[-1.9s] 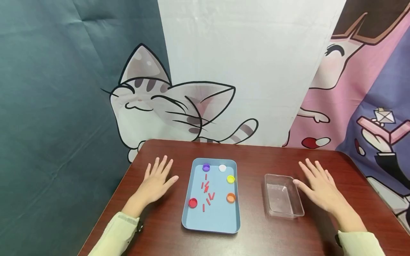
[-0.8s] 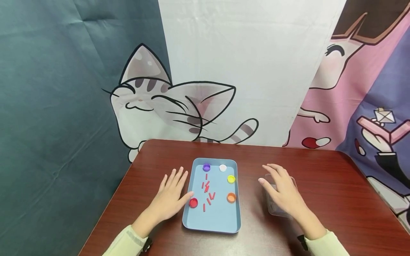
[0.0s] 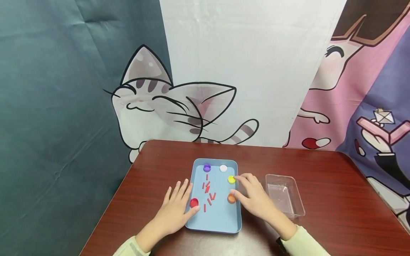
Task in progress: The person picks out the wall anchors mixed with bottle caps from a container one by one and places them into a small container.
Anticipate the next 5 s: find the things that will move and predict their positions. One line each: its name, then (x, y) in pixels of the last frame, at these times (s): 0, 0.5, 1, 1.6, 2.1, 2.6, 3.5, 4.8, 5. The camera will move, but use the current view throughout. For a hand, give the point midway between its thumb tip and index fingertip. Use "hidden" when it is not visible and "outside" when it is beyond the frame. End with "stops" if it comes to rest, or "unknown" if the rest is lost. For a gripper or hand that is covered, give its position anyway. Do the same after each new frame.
red wall anchor: (214, 196) (214, 196) (214, 196) (214, 196) (214, 196) (214, 196) (214, 196) (246, 185) (254, 184)
right hand: (232, 186) (221, 190) (216, 194) (214, 197) (214, 198) (213, 200) (214, 199) (246, 189) (254, 189)

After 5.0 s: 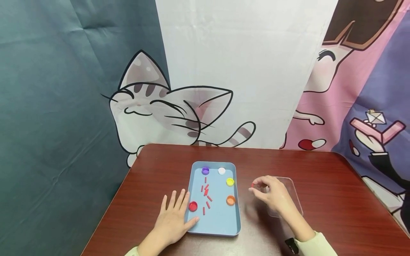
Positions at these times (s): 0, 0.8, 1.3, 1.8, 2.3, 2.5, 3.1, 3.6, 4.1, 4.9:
red wall anchor: (252, 186) (280, 184) (280, 191) hidden hidden hidden (274, 197) stops
right hand: (252, 190) (280, 188) (283, 186) (268, 189) (247, 194) (240, 194) (220, 200) (210, 206) (207, 207) (207, 208)

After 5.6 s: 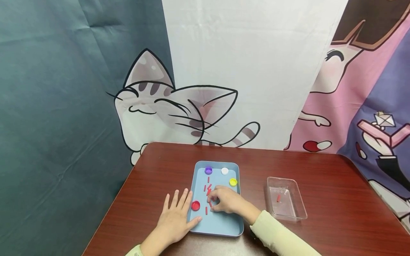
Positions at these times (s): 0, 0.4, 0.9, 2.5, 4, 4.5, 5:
red wall anchor: (211, 205) (212, 203) (226, 198) (289, 192) (289, 202) stops
right hand: (210, 208) (212, 206) (225, 202) (289, 195) (237, 195) (220, 203) (211, 210)

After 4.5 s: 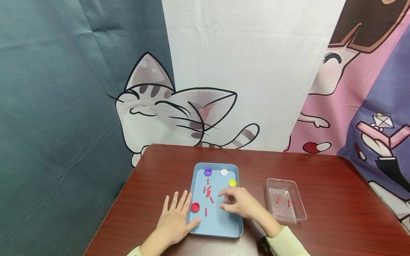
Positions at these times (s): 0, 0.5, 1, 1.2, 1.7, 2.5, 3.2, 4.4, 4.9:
red wall anchor: (206, 212) (206, 212) (206, 212) (206, 212) (206, 212) (207, 210) (223, 202) (262, 193) (276, 190)
right hand: (220, 204) (210, 211) (207, 213) (206, 214) (205, 215) (208, 214) (223, 206) (262, 197) (275, 194)

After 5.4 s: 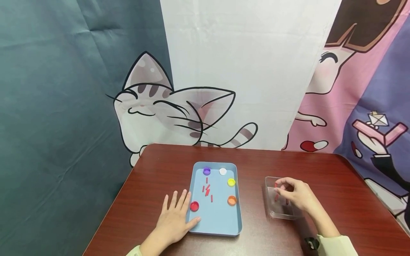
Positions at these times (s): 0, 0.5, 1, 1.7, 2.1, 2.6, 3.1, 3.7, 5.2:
red wall anchor: (277, 186) (272, 195) stops
red wall anchor: (212, 198) (212, 198) (212, 198) (212, 198) (212, 198) (212, 198) (212, 198) (212, 199) (230, 190)
right hand: (277, 189) (271, 187) (249, 188) (229, 193) (220, 196) (213, 198) (212, 200) (212, 201) (231, 194)

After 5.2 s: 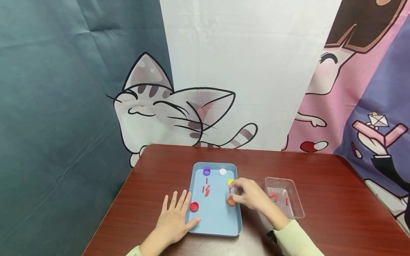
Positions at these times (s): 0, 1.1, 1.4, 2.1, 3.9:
red wall anchor: (230, 191) (274, 187) (281, 187) (282, 194) (282, 194)
right hand: (231, 195) (275, 192) (283, 191) (287, 188) (230, 189)

